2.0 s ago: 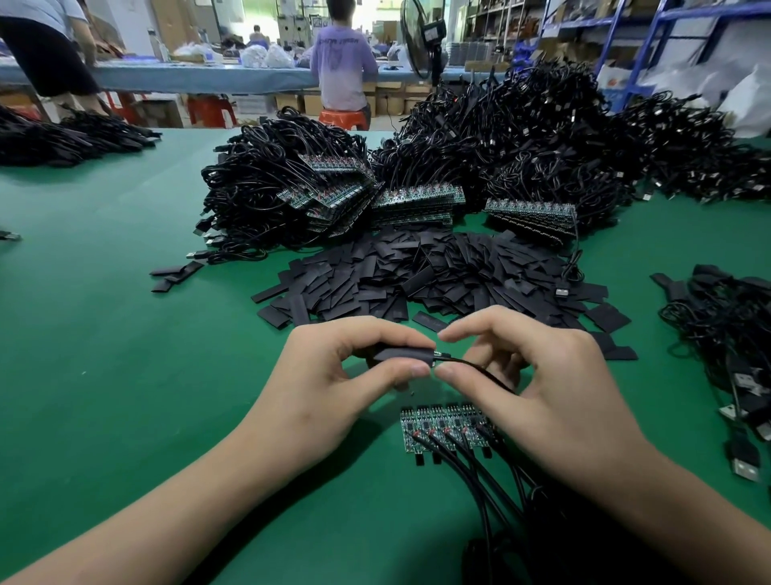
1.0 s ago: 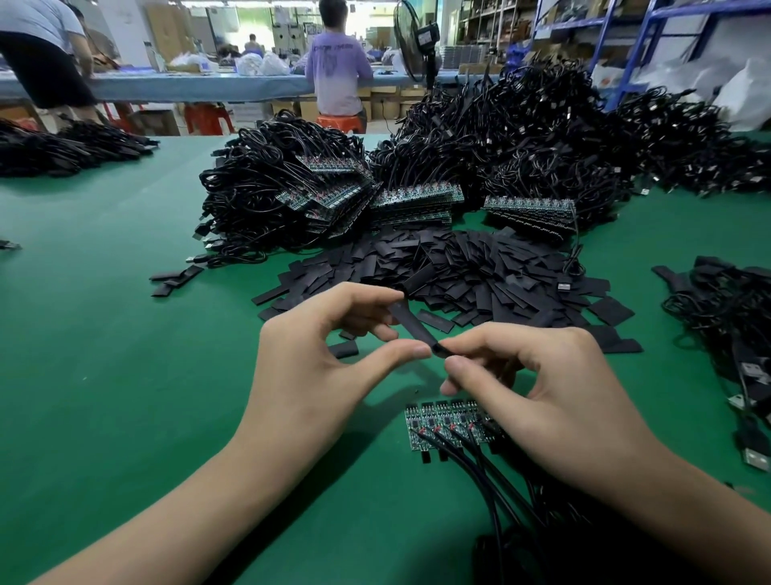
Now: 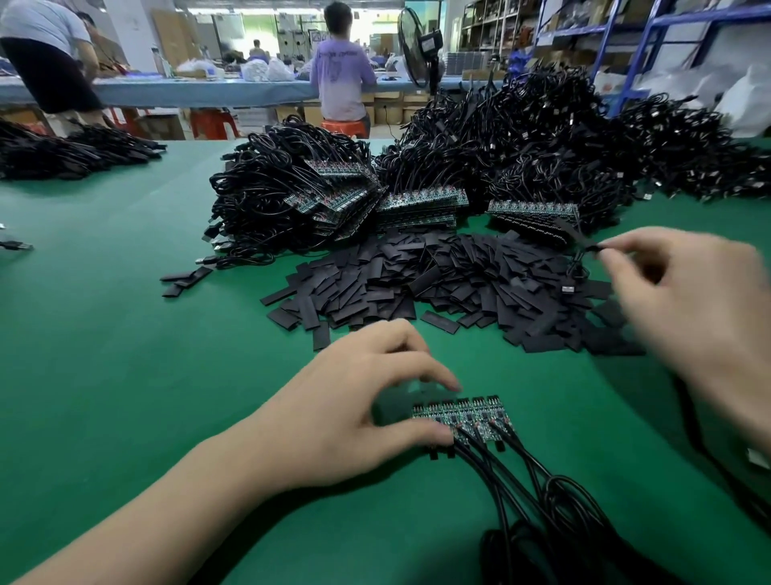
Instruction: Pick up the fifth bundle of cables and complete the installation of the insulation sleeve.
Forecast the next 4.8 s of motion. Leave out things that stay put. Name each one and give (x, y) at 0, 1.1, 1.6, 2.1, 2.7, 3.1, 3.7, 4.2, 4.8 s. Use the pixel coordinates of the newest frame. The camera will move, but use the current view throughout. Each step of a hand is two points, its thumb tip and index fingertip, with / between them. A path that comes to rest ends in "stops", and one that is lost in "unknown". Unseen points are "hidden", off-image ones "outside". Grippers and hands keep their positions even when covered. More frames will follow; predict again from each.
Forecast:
circuit board panel with black cables: (463, 420) (469, 373) (480, 371) (465, 404) (484, 405) stops
black USB cable with small board: (692, 422) (679, 368) stops
black insulation sleeve: (573, 234) (643, 293) stops
black USB cable with small board: hidden (485, 520) (477, 516) (426, 474) (456, 455) (416, 363) (456, 421) stops
black insulation sleeve: hidden hidden hidden hidden hidden hidden (346, 345) (389, 334) (429, 365)
left hand: (460, 430)/(459, 386) (463, 377)/(432, 389) (445, 368)/(438, 383) (402, 295)/(388, 314) (467, 420)/(447, 435) (445, 361)/(413, 419) (371, 346)/(366, 337) (383, 319)/(399, 334) (450, 371)/(446, 362)
right hand: (607, 251)/(600, 248) (443, 378)/(447, 365) (456, 371)/(454, 378) (443, 369)/(439, 363) (499, 334)/(475, 333) (514, 303)/(483, 309) (507, 286)/(518, 355) (479, 329)/(490, 358) (476, 352)/(461, 374)

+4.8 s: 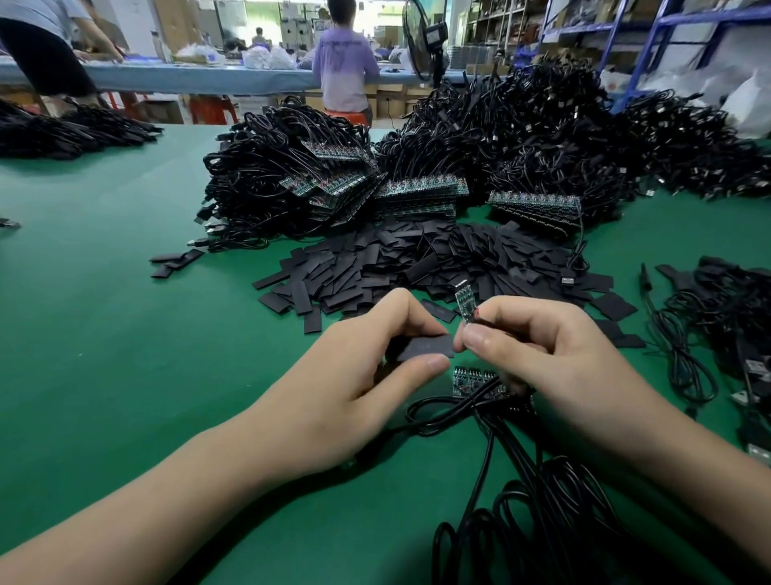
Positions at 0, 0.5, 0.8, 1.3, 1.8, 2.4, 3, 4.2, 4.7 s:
black insulation sleeve: (424, 347) (415, 324) (418, 326) (414, 345) (425, 362) (412, 331) (422, 342) (422, 302) (415, 301)
left hand: (446, 355)/(442, 345) (430, 335)/(439, 318) (429, 340)/(440, 322) (431, 354)/(436, 330) (438, 371)/(445, 347) (436, 343)/(438, 320) (442, 351)/(448, 325) (439, 323)/(411, 276) (435, 333)/(416, 262)
right hand: (474, 333)/(458, 357) (478, 334)/(519, 372) (472, 339)/(514, 380) (463, 356)/(507, 393) (456, 375)/(484, 409) (466, 341)/(472, 341) (460, 346)/(462, 344) (462, 336)/(457, 331) (464, 335)/(441, 323)

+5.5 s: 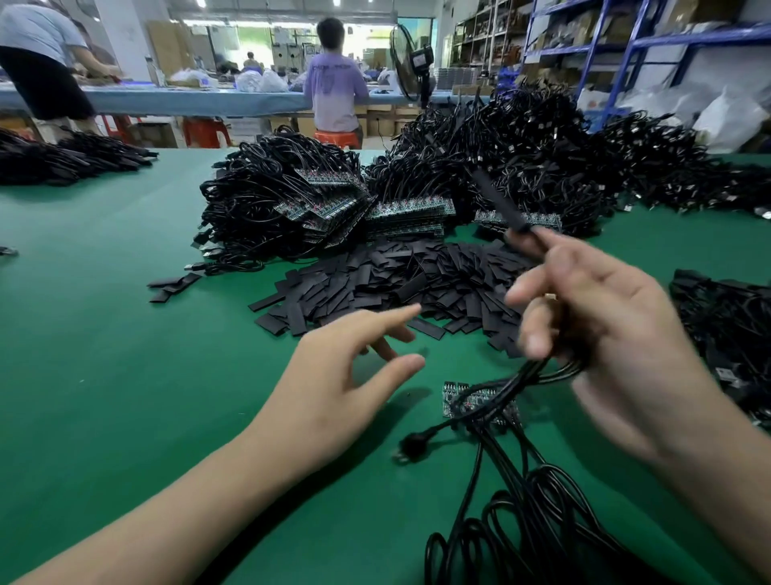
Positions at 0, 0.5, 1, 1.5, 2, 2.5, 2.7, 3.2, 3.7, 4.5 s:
circuit board panel with black cables: (479, 403) (490, 407) (468, 392) (461, 356) (451, 370) (460, 372) (439, 404) stops
black USB cable with small board: (524, 380) outside hidden hidden hidden hidden hidden hidden hidden hidden
black USB cable with small board: hidden hidden hidden (410, 465) (370, 545) (377, 546) (379, 543) (484, 426) (605, 481) (590, 522)
black insulation sleeve: hidden (306, 344) (306, 344) hidden hidden hidden hidden hidden (301, 337) (412, 358)
left hand: (421, 358)/(423, 306) (464, 428)/(493, 400) (453, 389)/(462, 382) (394, 323)/(417, 335) (426, 366)/(413, 384) (406, 337)/(407, 352) (415, 344)/(403, 346) (315, 301)/(318, 279) (318, 320)/(308, 303) (410, 357)/(420, 344)
right hand: (555, 256)/(513, 232) (706, 201)/(695, 211) (440, 367)/(441, 394) (438, 348)/(440, 361) (426, 356)/(429, 365) (424, 358)/(435, 366) (413, 362)/(406, 356) (530, 251)/(503, 274) (460, 341)/(467, 368) (425, 350)/(440, 370)

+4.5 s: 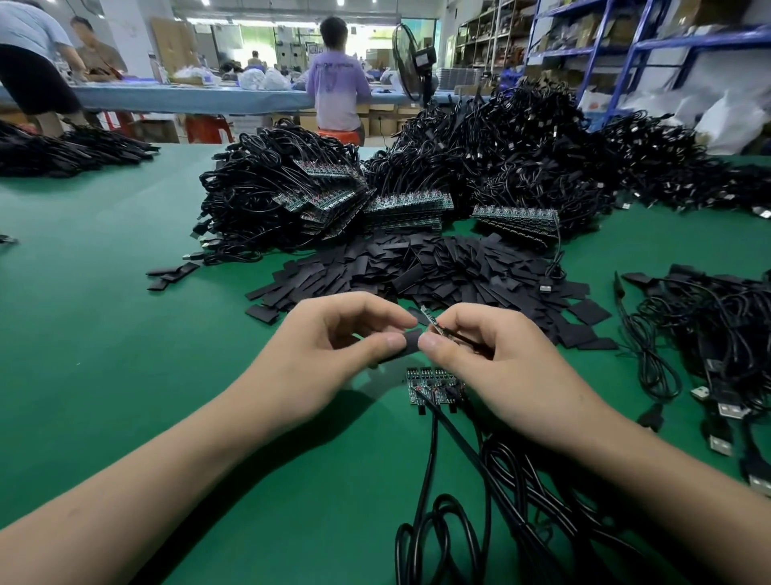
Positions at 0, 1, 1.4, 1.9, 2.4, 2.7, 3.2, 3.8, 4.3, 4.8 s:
black USB cable with small board: (578, 501) (578, 487) (585, 489) (587, 490) (589, 490) (588, 493) (585, 488) (581, 485) stops
black insulation sleeve: (406, 343) (398, 329) (394, 350) (396, 348) (396, 357) (402, 364) (398, 336) (398, 331) (399, 327) (395, 310)
left hand: (404, 341)/(414, 328) (407, 348)/(414, 319) (408, 356)/(414, 336) (403, 362)/(414, 340) (408, 358)/(415, 340) (418, 372)/(422, 351) (408, 346)/(413, 325) (409, 339)/(412, 317) (412, 334)/(415, 313) (412, 328)/(395, 282)
right hand: (419, 334)/(433, 354) (436, 337)/(444, 372) (432, 359)/(451, 387) (433, 355)/(446, 389) (430, 361)/(439, 391) (423, 369)/(432, 397) (433, 345)/(443, 349) (435, 339)/(437, 336) (434, 337)/(434, 330) (433, 336)/(428, 332)

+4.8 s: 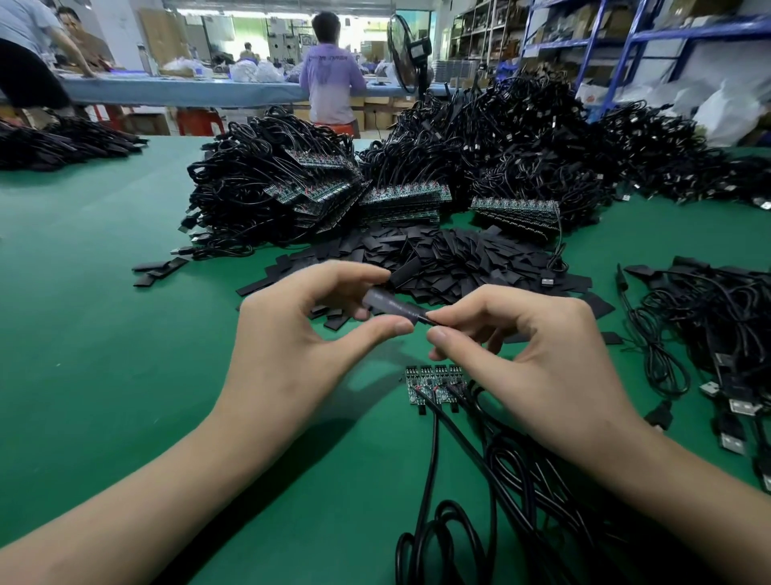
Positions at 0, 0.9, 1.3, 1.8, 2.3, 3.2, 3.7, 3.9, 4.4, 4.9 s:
circuit board panel with black cables: (436, 385) (436, 385) (436, 385) (436, 385) (436, 385) (434, 356) (434, 353) (449, 345) (435, 381) (435, 381)
black USB cable with small board: (590, 497) (580, 508) (578, 508) (578, 506) (568, 466) hidden hidden hidden hidden hidden
black insulation sleeve: (393, 305) (393, 295) (398, 294) (396, 298) (433, 265) hidden hidden hidden hidden hidden
black USB cable with small board: hidden hidden hidden hidden hidden (518, 510) (504, 503) (494, 505) (507, 486) (700, 416)
left hand: (411, 325)/(393, 276) (405, 332)/(390, 263) (408, 331)/(393, 265) (412, 327)/(393, 267) (415, 331)/(394, 250) (420, 385)/(419, 338) (412, 352)/(415, 362) (411, 330)/(406, 339) (358, 270)/(362, 295) (302, 312)/(294, 293)
right hand: (433, 333)/(428, 329) (413, 344)/(416, 320) (416, 346)/(407, 321) (419, 342)/(409, 327) (459, 300)/(446, 291) (427, 346)/(436, 366) (420, 352)/(420, 368) (427, 344)/(428, 361) (429, 325)/(418, 359) (537, 252)/(542, 306)

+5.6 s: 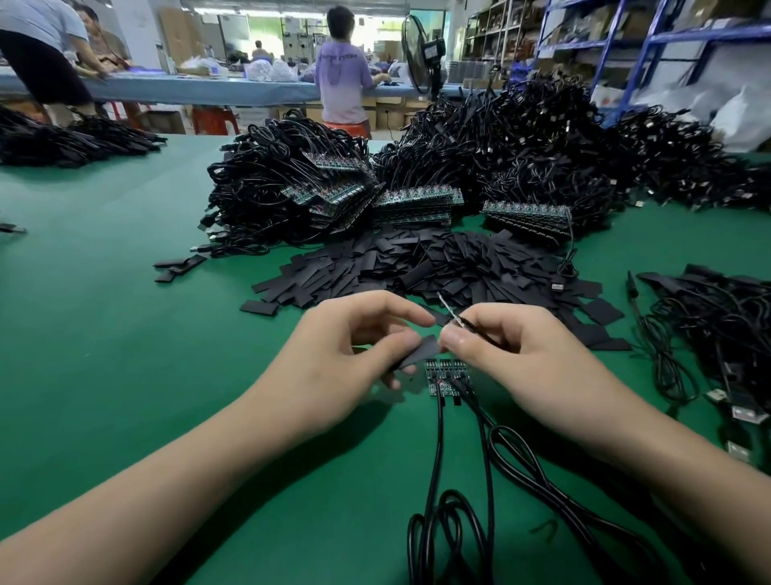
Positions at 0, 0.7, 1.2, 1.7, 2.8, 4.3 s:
black USB cable with small board: (614, 489) (625, 490) (631, 492) (629, 496) (626, 496) (618, 495)
black insulation sleeve: (418, 352) (399, 335) (403, 339) (404, 357) (417, 359) (414, 332)
left hand: (410, 337)/(427, 329) (415, 349)/(418, 326) (416, 352)/(421, 325) (420, 370)/(429, 348) (434, 373)/(440, 347) (433, 343)/(437, 318)
right hand: (439, 330)/(451, 360) (467, 309)/(463, 358) (449, 345)/(474, 384) (445, 364)/(469, 396) (440, 364)/(444, 391) (450, 344)/(455, 342)

